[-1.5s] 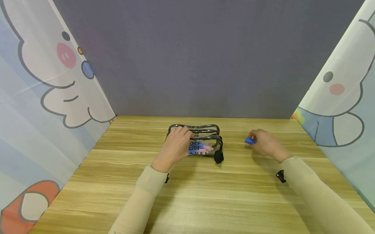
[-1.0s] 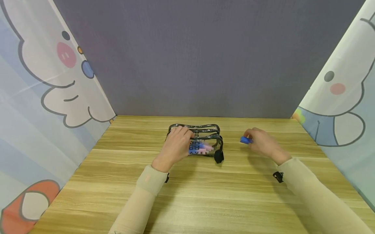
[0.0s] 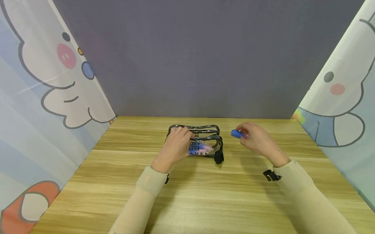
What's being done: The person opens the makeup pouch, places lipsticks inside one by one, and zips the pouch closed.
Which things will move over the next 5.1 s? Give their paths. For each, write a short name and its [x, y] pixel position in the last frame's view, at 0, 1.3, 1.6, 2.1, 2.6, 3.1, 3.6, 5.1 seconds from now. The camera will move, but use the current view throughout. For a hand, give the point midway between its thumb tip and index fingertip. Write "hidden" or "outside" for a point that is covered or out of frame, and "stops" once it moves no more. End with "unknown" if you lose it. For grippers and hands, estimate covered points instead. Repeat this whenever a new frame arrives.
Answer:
blue and pink lipstick: [239, 135] [229, 128] [227, 126] [223, 124] [218, 121] [212, 120] [207, 122] [199, 131]
right hand: [241, 136] [230, 128] [228, 127] [225, 124] [219, 122] [213, 120] [207, 123] [199, 132]

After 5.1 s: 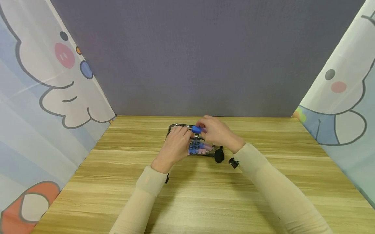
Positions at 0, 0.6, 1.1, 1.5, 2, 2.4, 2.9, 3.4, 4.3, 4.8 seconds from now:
left hand: [189, 139] [189, 139] [189, 139] [189, 139] [189, 139] [190, 140] [190, 139] [189, 140] [179, 135] [170, 131]
right hand: [199, 131] [200, 131] [205, 129] [211, 127] [216, 129] [216, 134] [217, 140] stops

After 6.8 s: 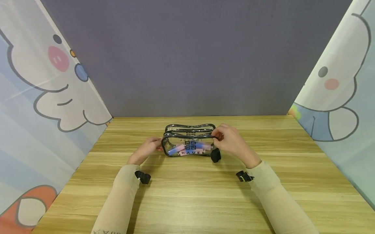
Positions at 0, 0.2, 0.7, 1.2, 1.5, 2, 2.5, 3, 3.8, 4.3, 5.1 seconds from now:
right hand: [214, 140] [214, 140] [213, 139] [213, 139] [213, 139] [209, 139] [195, 140] [180, 140] [169, 140] stops

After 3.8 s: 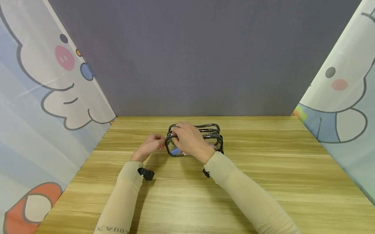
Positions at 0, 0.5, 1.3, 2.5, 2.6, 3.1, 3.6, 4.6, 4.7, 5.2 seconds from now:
left hand: [164, 142] [163, 141] [162, 138] [165, 133] [165, 133] [165, 134] [165, 134] [168, 131] stops
right hand: [173, 139] [172, 139] [172, 140] [173, 139] [175, 139] [181, 140] [181, 140] [180, 139] [180, 139] [188, 139]

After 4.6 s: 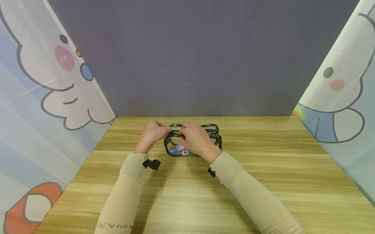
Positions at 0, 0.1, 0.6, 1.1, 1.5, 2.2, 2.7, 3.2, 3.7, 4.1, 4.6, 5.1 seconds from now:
left hand: [167, 131] [167, 131] [166, 130] [167, 132] [168, 133] [170, 132] [174, 131] [173, 132] [172, 131] [173, 131] [175, 131] [178, 132]
right hand: [179, 139] [179, 139] [187, 139] [189, 139] [189, 139] [188, 140] [188, 140] [193, 140] [199, 141] stops

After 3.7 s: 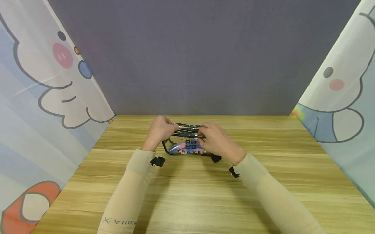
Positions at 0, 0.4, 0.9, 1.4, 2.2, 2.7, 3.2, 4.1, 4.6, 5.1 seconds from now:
left hand: [172, 131] [172, 131] [175, 131] [177, 131] [178, 130] [180, 130] [180, 130] [184, 130] [191, 130] [187, 130]
right hand: [199, 140] [201, 141] [201, 139] [200, 139] [199, 138] [198, 139] [208, 140] stops

